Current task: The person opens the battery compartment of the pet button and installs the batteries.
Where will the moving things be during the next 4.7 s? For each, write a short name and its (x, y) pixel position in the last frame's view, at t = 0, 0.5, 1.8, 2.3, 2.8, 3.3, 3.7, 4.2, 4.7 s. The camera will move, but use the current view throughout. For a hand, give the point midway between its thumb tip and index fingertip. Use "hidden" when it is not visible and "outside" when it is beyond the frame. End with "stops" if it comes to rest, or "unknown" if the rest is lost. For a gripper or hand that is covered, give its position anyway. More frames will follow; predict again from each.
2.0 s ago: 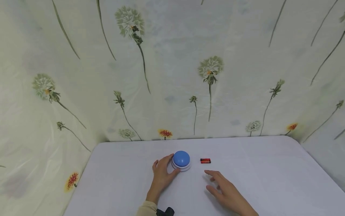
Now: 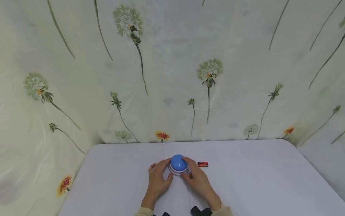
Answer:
blue and white pet button: (178, 164) (179, 165) (178, 166) (177, 166) (175, 163) (176, 166) (176, 168) (176, 169) (177, 171)
left hand: (178, 164) (177, 163) (181, 165) (179, 164) (178, 161) (179, 162) (179, 161) (180, 161) (185, 168)

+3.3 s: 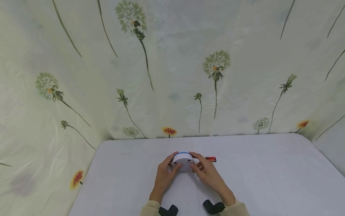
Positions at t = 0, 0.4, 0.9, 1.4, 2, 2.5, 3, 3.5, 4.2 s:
left hand: (186, 157) (187, 156) (187, 156) (193, 163) (193, 164) (192, 163) stops
right hand: (195, 158) (196, 159) (196, 159) (198, 160) (199, 161) (198, 161) (199, 161) (198, 162) (194, 166)

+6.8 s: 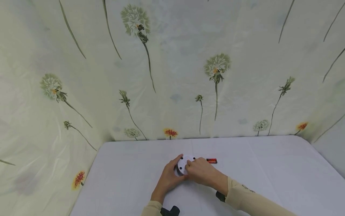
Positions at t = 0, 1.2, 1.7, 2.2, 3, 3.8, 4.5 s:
white battery cover: (187, 169) (187, 168) (194, 175) (202, 182) (206, 193) stops
right hand: (194, 170) (195, 169) (200, 172) (211, 185) (215, 194) (215, 177) (217, 162)

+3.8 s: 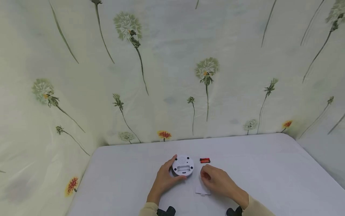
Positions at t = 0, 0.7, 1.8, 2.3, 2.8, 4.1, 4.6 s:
red and black battery: (205, 162) (205, 162) (205, 163) (205, 164) (195, 164) (190, 166) (190, 166)
right hand: (208, 176) (210, 162) (211, 162) (211, 162) (202, 162) (197, 164) (196, 164)

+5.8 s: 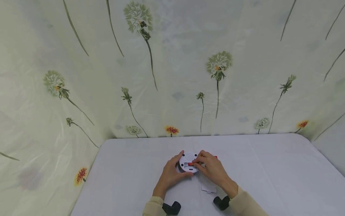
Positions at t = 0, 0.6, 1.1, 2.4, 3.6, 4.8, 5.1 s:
right hand: (199, 163) (198, 162) (198, 162) (198, 162) (198, 162) (218, 154) (218, 154)

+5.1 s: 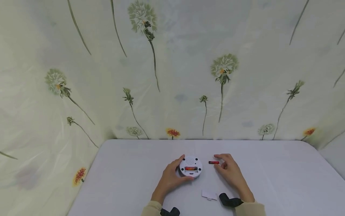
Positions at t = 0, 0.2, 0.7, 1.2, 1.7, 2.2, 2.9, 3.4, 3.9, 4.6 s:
red and black battery: (213, 163) (213, 163) (214, 163) (214, 163) (213, 161) (212, 160) (206, 159) (200, 161) (198, 162) (195, 165)
right hand: (220, 159) (219, 159) (219, 162) (218, 162) (218, 160) (216, 159) (210, 159) (206, 160) (203, 162) (199, 164)

